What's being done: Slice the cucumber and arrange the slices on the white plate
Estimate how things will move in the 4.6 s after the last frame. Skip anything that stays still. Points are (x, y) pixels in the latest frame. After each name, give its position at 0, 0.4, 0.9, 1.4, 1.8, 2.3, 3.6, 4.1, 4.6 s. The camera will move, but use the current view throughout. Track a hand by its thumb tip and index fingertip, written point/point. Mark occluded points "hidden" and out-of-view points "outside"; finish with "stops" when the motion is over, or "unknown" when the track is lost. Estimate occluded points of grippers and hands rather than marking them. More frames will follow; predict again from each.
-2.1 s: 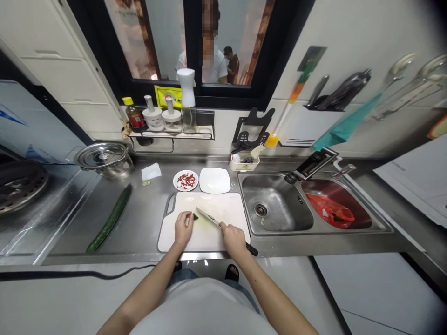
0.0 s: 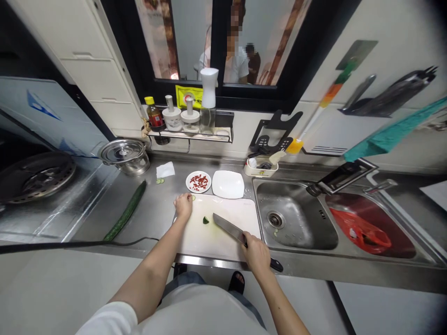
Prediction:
black-handled kitchen knife: (239, 235) (239, 236) (228, 230) (220, 228) (216, 232) (215, 232) (210, 225) stops
left hand: (190, 197)/(192, 197) (190, 196)/(192, 196) (198, 218)/(199, 217) (205, 222)/(208, 220) (205, 223)/(208, 222) stops
right hand: (245, 242)/(243, 235) (245, 242)/(242, 236) (235, 234)/(233, 232) (224, 235)/(225, 238) (220, 238)/(221, 241) (223, 242)/(220, 243) (215, 234)/(213, 235) unknown

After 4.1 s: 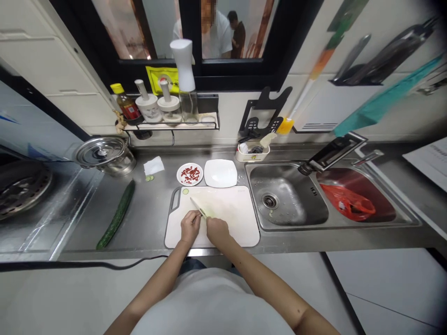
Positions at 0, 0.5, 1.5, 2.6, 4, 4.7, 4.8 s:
black-handled kitchen knife: (205, 215) (204, 214) (205, 213) (212, 220) (225, 214) (226, 217) (227, 220)
left hand: (199, 215)/(202, 216) (199, 214)/(202, 216) (199, 214)/(202, 215) (200, 214)/(204, 213) (193, 209)/(192, 205) (213, 208)/(212, 204) (215, 209)/(216, 207)

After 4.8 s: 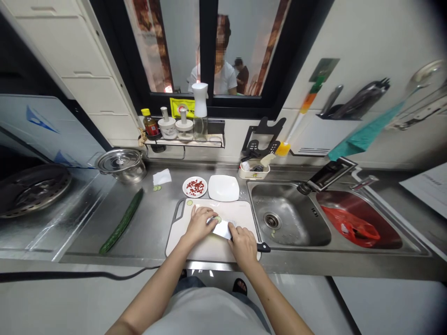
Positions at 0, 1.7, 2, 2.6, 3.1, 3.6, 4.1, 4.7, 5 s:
black-handled kitchen knife: (228, 232) (235, 235) (235, 236) (227, 232) (223, 229) (215, 234) (213, 234) stops
thin cucumber slice: (218, 219) (189, 203) stops
left hand: (218, 220)/(218, 217) (189, 203)/(191, 202) (191, 204)/(192, 202) (199, 224)/(200, 224) (203, 225)/(204, 225) stops
right hand: (233, 238)/(230, 224) (241, 244)/(240, 232) (240, 242)/(238, 233) (231, 236)/(230, 234) (227, 234)/(227, 238) (219, 238)/(220, 241) (218, 240)/(218, 243) stops

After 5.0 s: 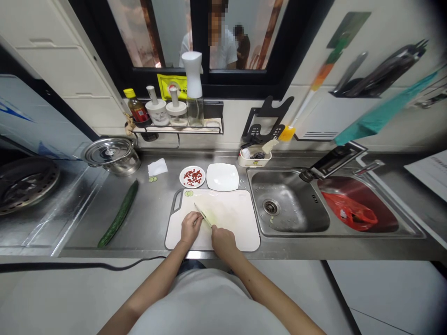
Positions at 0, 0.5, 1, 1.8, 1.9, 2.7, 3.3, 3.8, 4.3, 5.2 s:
black-handled kitchen knife: (210, 223) (208, 222) (208, 220) (206, 217) (206, 217) (205, 216) (205, 215) (209, 220) (206, 217) (210, 222)
right hand: (217, 233)/(214, 234) (216, 231)/(213, 232) (214, 229)/(212, 230) (211, 224)/(209, 226) (211, 225)/(209, 226) (211, 223)/(209, 224) (211, 222)/(209, 223) (215, 228)/(213, 229) (212, 222)/(209, 223) (218, 228)/(214, 229)

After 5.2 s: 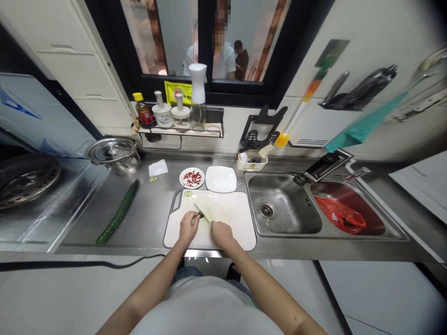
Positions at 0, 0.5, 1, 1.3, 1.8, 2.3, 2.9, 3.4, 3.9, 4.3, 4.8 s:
black-handled kitchen knife: (209, 221) (207, 218) (211, 224) (214, 229) (224, 224) stops
thin cucumber slice: hidden hidden hidden hidden (221, 215) (221, 213) (207, 203) (190, 193) stops
left hand: (198, 216)/(200, 217) (198, 216)/(199, 217) (198, 216)/(199, 217) (198, 216)/(200, 216) (195, 214)/(195, 210) (217, 212)/(218, 206) (207, 203)/(207, 203) (192, 194)/(191, 192) unknown
right hand: (216, 227)/(212, 228) (213, 224)/(210, 224) (219, 231)/(215, 231) (222, 233)/(218, 233) (230, 232)/(228, 223) (231, 232)/(228, 220) (233, 234)/(232, 223) (233, 234)/(232, 225) stops

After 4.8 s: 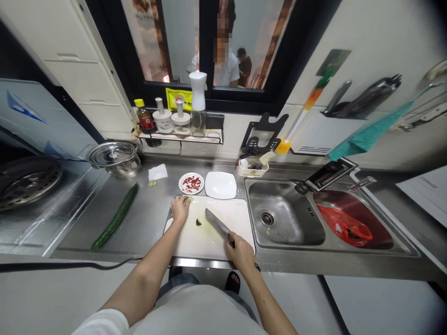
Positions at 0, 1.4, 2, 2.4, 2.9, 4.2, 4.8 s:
black-handled kitchen knife: (225, 232) (215, 233) (210, 234) (208, 234) stops
left hand: (188, 199)/(187, 197) (199, 221)/(200, 221) (199, 223)/(200, 223) stops
right hand: (228, 240)/(228, 234) (218, 237)/(219, 240) (214, 242)/(214, 244) (213, 242)/(211, 244) stops

